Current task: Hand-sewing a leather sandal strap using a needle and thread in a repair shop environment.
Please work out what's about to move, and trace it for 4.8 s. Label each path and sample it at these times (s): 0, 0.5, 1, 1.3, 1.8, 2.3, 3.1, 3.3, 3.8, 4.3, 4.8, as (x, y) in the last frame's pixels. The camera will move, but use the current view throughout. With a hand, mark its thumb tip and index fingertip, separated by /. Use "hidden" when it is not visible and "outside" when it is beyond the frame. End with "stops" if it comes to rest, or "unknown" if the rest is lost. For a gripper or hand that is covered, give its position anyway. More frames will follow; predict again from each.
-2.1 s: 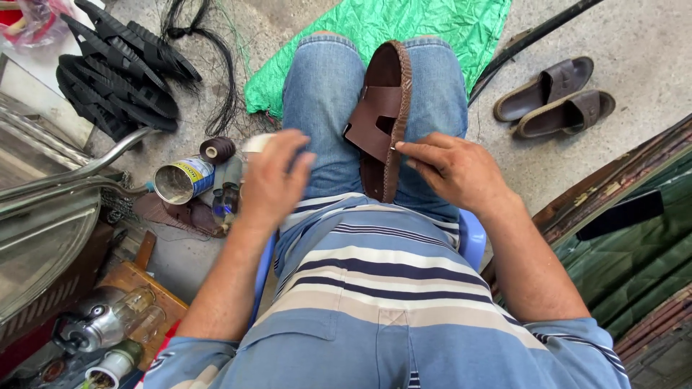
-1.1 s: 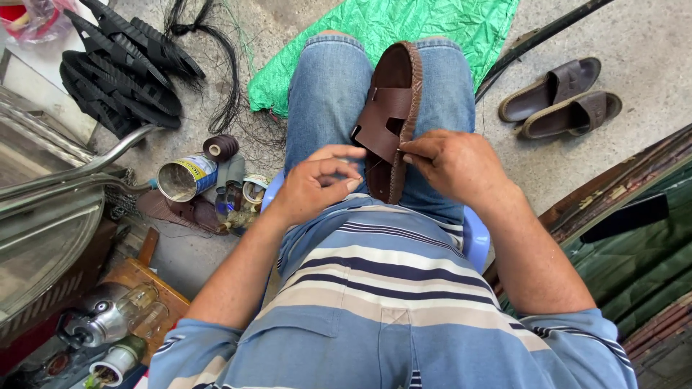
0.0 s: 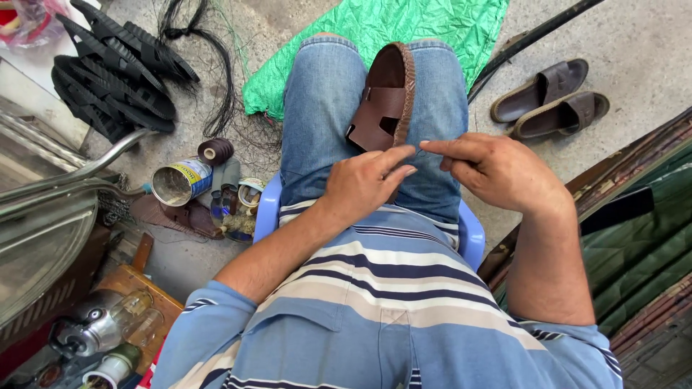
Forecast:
sewing awl with brass handle: (428, 148) (422, 155) (622, 114) (428, 145) (430, 153) (426, 151) (410, 148) stops
left hand: (409, 169)/(414, 149) (389, 174)/(395, 167) (365, 177)/(358, 164) (371, 217)/(386, 215) (373, 163)/(375, 168) (249, 159)/(235, 164) (387, 161)/(387, 158) (390, 163)/(391, 160) (381, 170)/(384, 163) (353, 181)/(357, 173) (378, 160)/(364, 165)
right hand: (452, 166)/(424, 144) (409, 162)/(416, 155) (610, 83)/(623, 78) (408, 147)/(410, 138) (404, 151)/(405, 145) (435, 167)/(421, 151) (422, 163)/(404, 146) (417, 159)/(401, 144) (407, 152)/(406, 145) stops

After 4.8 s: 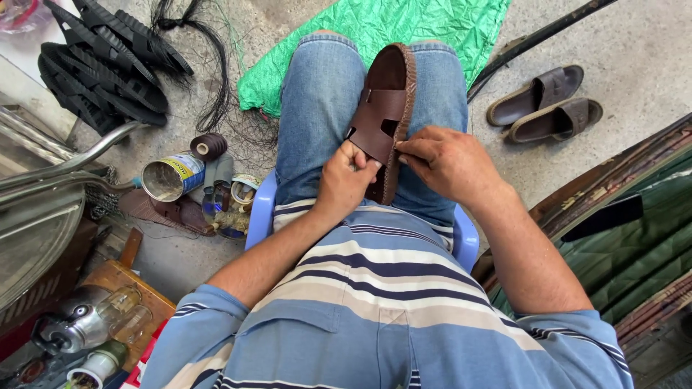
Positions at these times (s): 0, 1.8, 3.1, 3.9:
sewing awl with brass handle: (407, 150) (452, 137) (415, 152) hidden
left hand: (376, 163)/(362, 167) (364, 173)/(364, 160) (274, 148)/(272, 147) (385, 164)/(389, 160)
right hand: (404, 157)/(401, 150) (452, 147)/(451, 129) (428, 163)/(416, 148) (403, 160)/(407, 152)

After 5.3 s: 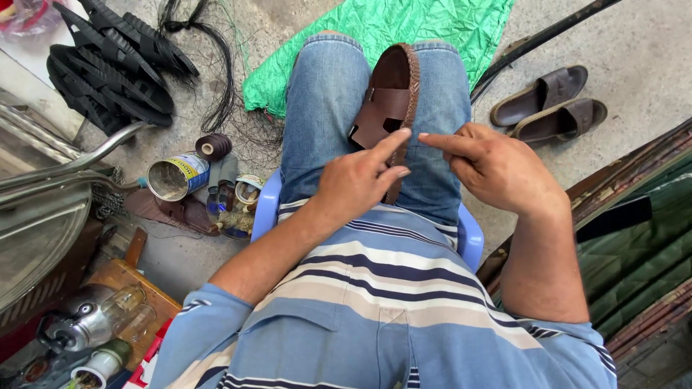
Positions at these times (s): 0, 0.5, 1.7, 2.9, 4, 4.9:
sewing awl with brass handle: (426, 140) (436, 161) (450, 179) (689, 130) (441, 162) (415, 149)
left hand: (402, 169)/(404, 138) (391, 165)/(396, 158) (393, 168)/(399, 164) (369, 175)/(369, 159) (371, 164)/(378, 161) (389, 166)/(380, 153)
right hand: (456, 163)/(427, 142) (415, 162)/(419, 167) (427, 176)/(420, 154) (671, 102)/outside (414, 155)/(413, 147) (421, 157)/(408, 145)

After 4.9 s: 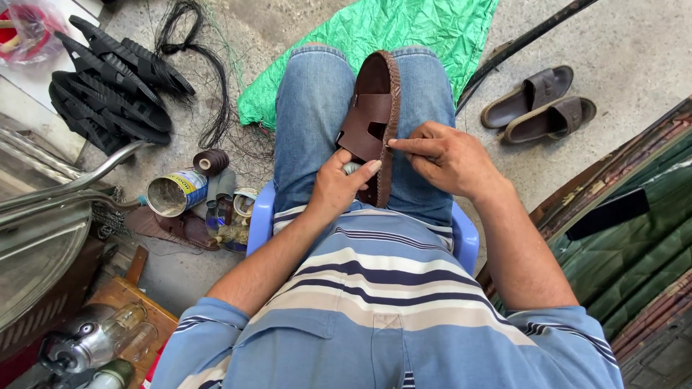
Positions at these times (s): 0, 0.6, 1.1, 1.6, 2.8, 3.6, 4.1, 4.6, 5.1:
sewing awl with brass handle: (400, 148) (393, 146) (395, 145) (395, 144) (414, 151) (418, 152) (424, 147) (434, 136) (396, 152)
thin dark sewing thread: hidden hidden hidden hidden (387, 164) (359, 181) (351, 178) (343, 176) (335, 174)
left hand: (377, 167)/(369, 156) (377, 165)/(376, 160) (333, 183)/(340, 176) (351, 166)/(343, 155) (377, 170)/(381, 163) (350, 196)/(355, 197) (364, 170)/(364, 161) (291, 177)/(305, 186) (347, 186)/(345, 165)
right hand: (407, 156)/(393, 145) (406, 158)/(391, 148) (399, 155)/(394, 146) (393, 153)/(391, 147) (401, 153)/(406, 154) (399, 155)/(402, 147) (403, 148)/(400, 145) (420, 150)/(417, 126) (391, 172)/(397, 144)

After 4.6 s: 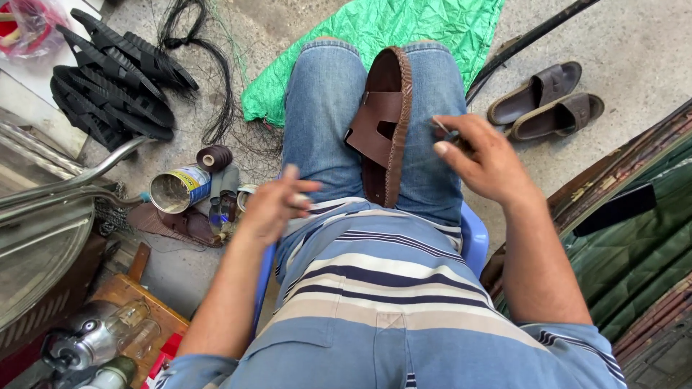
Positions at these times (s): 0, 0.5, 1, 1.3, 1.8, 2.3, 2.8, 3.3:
brown leather sandal: (382, 125) (381, 123) (382, 124) (382, 124) (385, 125) (411, 118) (441, 115) (440, 114)
sewing awl with brass handle: (449, 133) (409, 150) (398, 142) (422, 137) (398, 139) (457, 135) (561, 157) (644, 161)
thin dark sewing thread: (354, 174) (346, 171) (322, 160) (320, 146) (360, 174) (350, 136) (520, 127) (521, 137)
left hand: (301, 174)/(314, 183) (357, 184)/(356, 162) (303, 139)/(307, 126) (335, 175)/(340, 167) (365, 174)/(355, 140) (384, 158)/(368, 121) (428, 140)/(404, 97) (433, 131)/(402, 96)
right hand: (435, 148)/(432, 123) (404, 170)/(410, 141) (397, 154)/(392, 145) (401, 142)/(401, 138) (396, 152)/(388, 146) (431, 136)/(429, 127) (594, 117)/(590, 120) (642, 143)/(657, 134)

